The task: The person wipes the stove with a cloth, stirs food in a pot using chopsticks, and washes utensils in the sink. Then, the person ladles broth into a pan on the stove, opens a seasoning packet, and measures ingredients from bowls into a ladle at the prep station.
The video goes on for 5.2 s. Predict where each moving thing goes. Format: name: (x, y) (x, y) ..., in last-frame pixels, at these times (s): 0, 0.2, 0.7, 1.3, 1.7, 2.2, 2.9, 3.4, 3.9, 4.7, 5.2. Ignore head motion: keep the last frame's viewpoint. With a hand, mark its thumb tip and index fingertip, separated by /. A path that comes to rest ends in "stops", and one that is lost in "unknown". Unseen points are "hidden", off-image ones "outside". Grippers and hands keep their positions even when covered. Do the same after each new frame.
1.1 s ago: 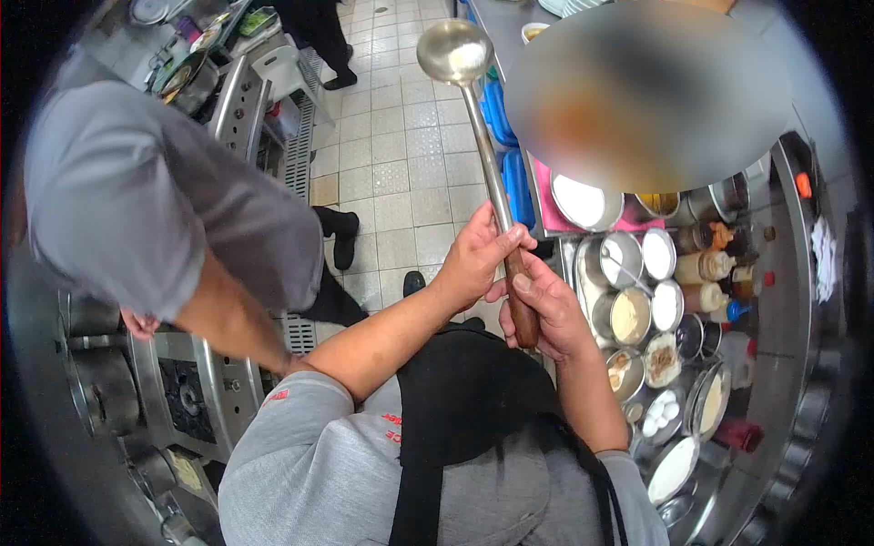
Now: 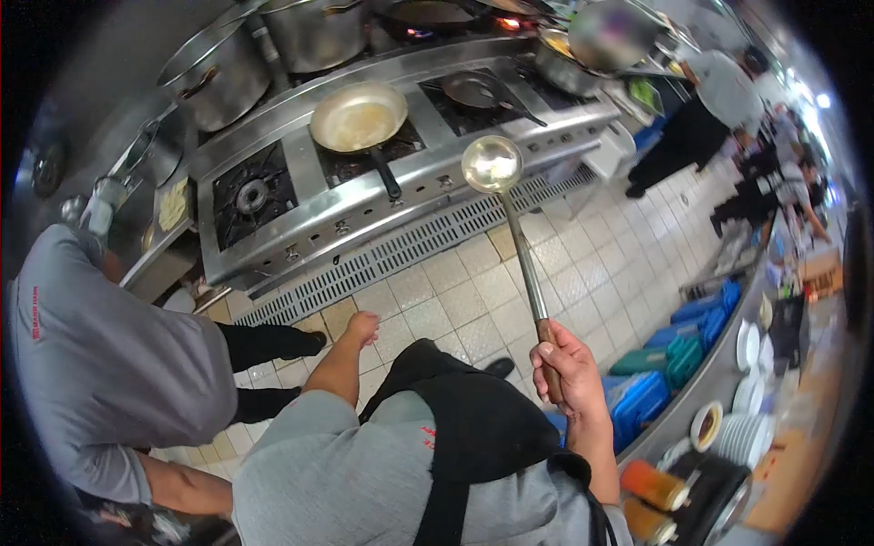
steel ladle with wooden handle: (519, 239) (469, 182) (403, 106) (393, 98) (400, 106) (400, 102) (375, 123) (385, 86) (364, 126) (334, 99) (295, 113)
left hand: (379, 317)/(379, 320) (362, 333)/(363, 336) (366, 338)/(367, 340) (381, 173)/(388, 177) (391, 176)/(398, 177) (375, 339)/(382, 345) (347, 377)/(350, 380) (351, 400)/(354, 403) (322, 387)/(327, 391) (223, 314)/(222, 316) (169, 199)/(159, 201)
right hand: (545, 345)/(538, 320) (520, 274)/(508, 257) (447, 163)/(444, 149) (458, 155)/(453, 138) (454, 147)/(446, 136) (473, 138)/(457, 131) (426, 127)/(419, 131) (431, 139)/(432, 120) (403, 165)/(403, 152) (352, 177)/(365, 147) (280, 204)/(304, 174)

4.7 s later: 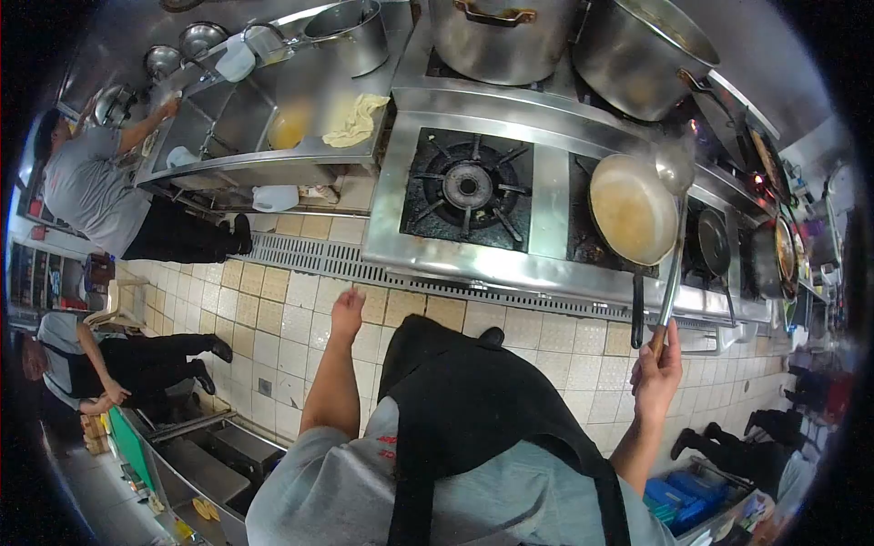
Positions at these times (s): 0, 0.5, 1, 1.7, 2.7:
steel ladle with wooden handle: (679, 239) (642, 218) (602, 201) (637, 199) (630, 220)
pale yellow cloth: (355, 120) (355, 120) (346, 90) hidden hidden
left hand: (360, 294)/(354, 289) (355, 114)/(337, 104) (336, 106)/(336, 93) (303, 144)/(298, 139) (294, 147)/(295, 143)
right hand: (647, 349)/(670, 322) (581, 333)/(619, 315) (519, 313)/(566, 306) (554, 307)/(601, 302) (535, 315)/(585, 311)

